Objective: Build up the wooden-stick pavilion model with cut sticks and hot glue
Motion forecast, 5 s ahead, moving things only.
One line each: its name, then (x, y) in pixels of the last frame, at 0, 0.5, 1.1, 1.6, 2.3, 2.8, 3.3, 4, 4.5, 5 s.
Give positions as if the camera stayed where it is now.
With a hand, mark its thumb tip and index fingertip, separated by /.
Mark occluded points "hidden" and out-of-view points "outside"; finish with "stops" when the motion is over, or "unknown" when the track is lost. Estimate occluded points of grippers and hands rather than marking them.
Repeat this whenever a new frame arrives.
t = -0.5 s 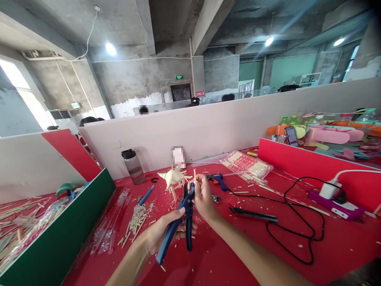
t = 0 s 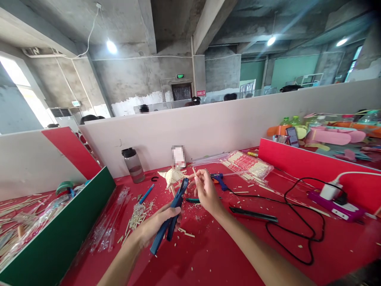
dark blue cutting pliers: (174, 208) (167, 207) stops
thin wooden stick: (195, 173) (186, 183) (186, 184) (186, 184) (186, 184) (186, 185) (186, 185) (186, 185) (186, 186) (186, 189)
left hand: (180, 209)/(181, 215) (173, 206)/(173, 210) (175, 204)/(172, 211) unknown
right hand: (196, 177)/(196, 179) (188, 187)/(188, 188) (188, 186)/(185, 186) (188, 186)/(185, 189) (189, 187)/(185, 189) (190, 187)/(186, 189) (191, 187)/(186, 190) (189, 189)/(185, 190) (190, 189)/(186, 191) (191, 193)/(181, 181)

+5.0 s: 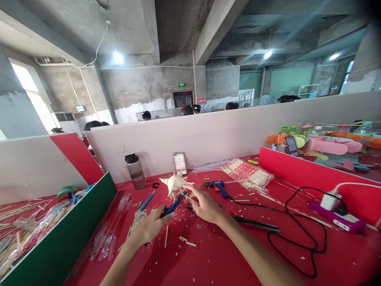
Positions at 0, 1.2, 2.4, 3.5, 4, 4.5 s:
left hand: (173, 212)/(170, 216) (174, 213)/(169, 218) (173, 214)/(168, 212) (175, 215)/(167, 217) (169, 213)/(162, 223) (171, 213)/(162, 220)
right hand: (193, 200)/(183, 188) (193, 206)/(183, 201) (193, 203)/(183, 197) stops

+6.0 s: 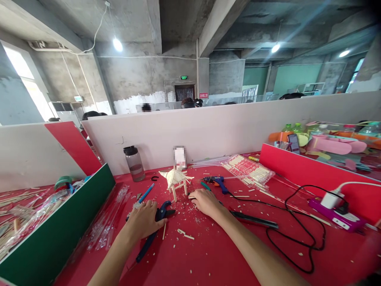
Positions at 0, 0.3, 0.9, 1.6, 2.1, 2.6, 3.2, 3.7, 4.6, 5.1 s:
thin wooden stick: (192, 199) (190, 201) (186, 202) (186, 199) (190, 222) stops
left hand: (165, 217)/(157, 211) (167, 215)/(159, 209) (173, 206)/(175, 205) (176, 204)/(177, 206) (175, 204)/(177, 205) (176, 205)/(176, 206) (174, 204)/(176, 205) (175, 205)/(178, 205) stops
right hand: (193, 201)/(190, 202) (189, 202)/(189, 204) (178, 205)/(180, 206) (179, 199)/(179, 198) (183, 213)/(180, 208) (179, 202)/(180, 204) stops

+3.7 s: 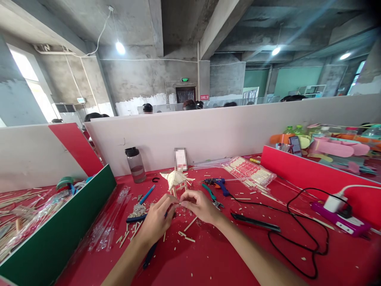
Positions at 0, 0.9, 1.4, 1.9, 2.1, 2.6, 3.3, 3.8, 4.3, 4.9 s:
left hand: (176, 206)/(179, 206) (176, 207)/(179, 205) (176, 207)/(180, 205) (175, 205)/(177, 205) (176, 207)/(178, 206) (175, 205)/(178, 204) (175, 204)/(177, 205) (175, 204)/(177, 204) (174, 204)/(177, 204) (168, 194)/(171, 191)

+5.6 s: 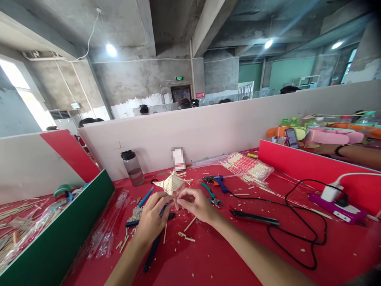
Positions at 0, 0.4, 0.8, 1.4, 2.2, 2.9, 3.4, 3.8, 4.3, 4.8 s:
blue hot glue gun: (217, 180) (217, 180) (217, 180) (217, 179) (202, 167) (194, 196) stops
left hand: (171, 203)/(174, 199) (172, 205)/(176, 202) (172, 205)/(175, 204) (167, 204)/(171, 201) (167, 209)/(172, 207) (164, 208)/(168, 206) stops
right hand: (177, 200)/(178, 202) (176, 202)/(178, 204) (179, 198)/(179, 200) (219, 183)/(221, 182) (202, 181)/(201, 179) (189, 200)/(196, 203) unknown

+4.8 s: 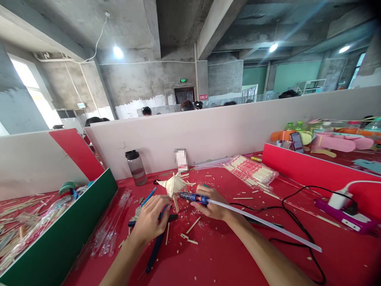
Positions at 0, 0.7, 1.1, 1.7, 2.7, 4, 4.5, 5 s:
blue hot glue gun: (198, 199) (197, 200) (199, 197) (199, 193) (201, 187) (203, 184) (217, 174) (223, 177)
right hand: (192, 204)/(199, 204) (191, 204)/(199, 205) (194, 201)/(203, 203) (195, 197)/(197, 203) (198, 188)/(201, 199) (201, 184)/(199, 196) (213, 188)/(213, 188) (226, 185)/(226, 181)

